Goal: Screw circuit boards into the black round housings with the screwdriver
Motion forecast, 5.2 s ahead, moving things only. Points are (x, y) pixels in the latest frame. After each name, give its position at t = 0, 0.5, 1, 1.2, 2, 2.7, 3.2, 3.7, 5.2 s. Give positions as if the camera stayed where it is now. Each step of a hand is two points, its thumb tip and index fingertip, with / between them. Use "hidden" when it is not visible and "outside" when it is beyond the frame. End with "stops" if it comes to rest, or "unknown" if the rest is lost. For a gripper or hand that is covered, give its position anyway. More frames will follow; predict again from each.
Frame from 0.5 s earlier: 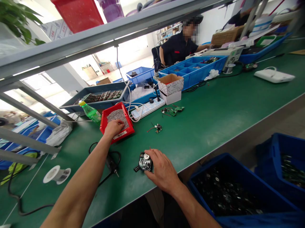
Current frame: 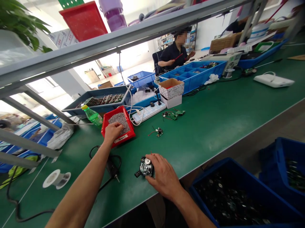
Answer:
black electric screwdriver: (112, 167) (112, 167) (112, 167) (112, 167) (103, 162) (108, 143) (112, 146) (113, 146) (116, 147)
left hand: (123, 126)/(123, 128) (144, 164)/(144, 165) (144, 165)/(143, 167) (144, 165)/(142, 166) (106, 156)/(104, 154) (104, 155)/(125, 142) (116, 157)/(128, 146) (119, 158)/(130, 147) (122, 160)/(133, 149)
right hand: (151, 175)/(145, 157) (150, 174)/(146, 157) (150, 175)/(146, 157) (150, 175)/(146, 157) (148, 173)/(149, 156) (148, 171)/(146, 153) stops

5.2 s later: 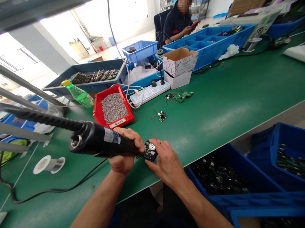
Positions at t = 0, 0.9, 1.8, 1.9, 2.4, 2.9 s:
black electric screwdriver: (106, 141) (107, 138) (104, 135) (110, 135) (103, 137) (109, 134)
left hand: (117, 160)/(133, 140) (110, 163)/(136, 137) (105, 161)/(136, 135) (112, 160)/(138, 135) (105, 163)/(137, 135) (123, 154)/(141, 134)

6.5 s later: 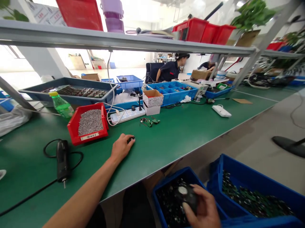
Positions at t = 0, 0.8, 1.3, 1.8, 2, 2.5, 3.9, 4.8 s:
small circuit board with red wires: (132, 139) (90, 198) (95, 196) (95, 196) (96, 199) (98, 171) (105, 167) (106, 173)
left hand: (133, 140)/(133, 138) (75, 206)/(89, 195) (84, 205)/(97, 189) (80, 207)/(86, 202) (77, 205)/(87, 205) (90, 182)/(93, 179) (105, 172)/(108, 172) (96, 183)/(103, 175)

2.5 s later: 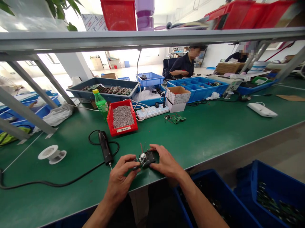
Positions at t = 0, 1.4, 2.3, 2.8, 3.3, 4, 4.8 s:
left hand: (137, 168)/(139, 166) (147, 162)/(149, 162) (140, 170)/(145, 164) (136, 171)/(138, 169) (135, 169)/(138, 166) (129, 117)/(128, 115) (127, 119)/(125, 120)
right hand: (154, 165)/(150, 147) (151, 166)/(153, 148) (149, 169)/(143, 159) (147, 167)/(143, 162) (146, 168)/(142, 160) (146, 167)/(141, 152) (145, 166)/(142, 152)

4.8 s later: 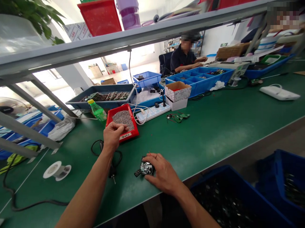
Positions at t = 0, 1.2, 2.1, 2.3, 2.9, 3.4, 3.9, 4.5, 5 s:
left hand: (124, 127)/(122, 129) (141, 165)/(141, 167) (137, 149)/(135, 149) (130, 128)/(129, 127) (125, 124)/(125, 124) (131, 134)/(130, 133) (144, 167)/(143, 168) (144, 167)/(144, 169) (145, 165)/(144, 164)

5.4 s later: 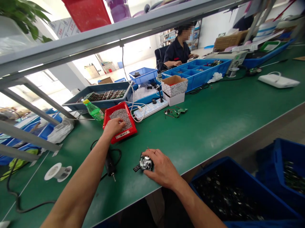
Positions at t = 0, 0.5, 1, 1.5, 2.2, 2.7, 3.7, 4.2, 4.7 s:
left hand: (125, 124)/(124, 123) (123, 121)/(123, 123) (121, 123)/(121, 123) (133, 136)/(132, 137) (143, 160)/(143, 164) (143, 161)/(143, 159) (125, 124)/(125, 123) (121, 120)/(121, 121) (135, 142)/(136, 141)

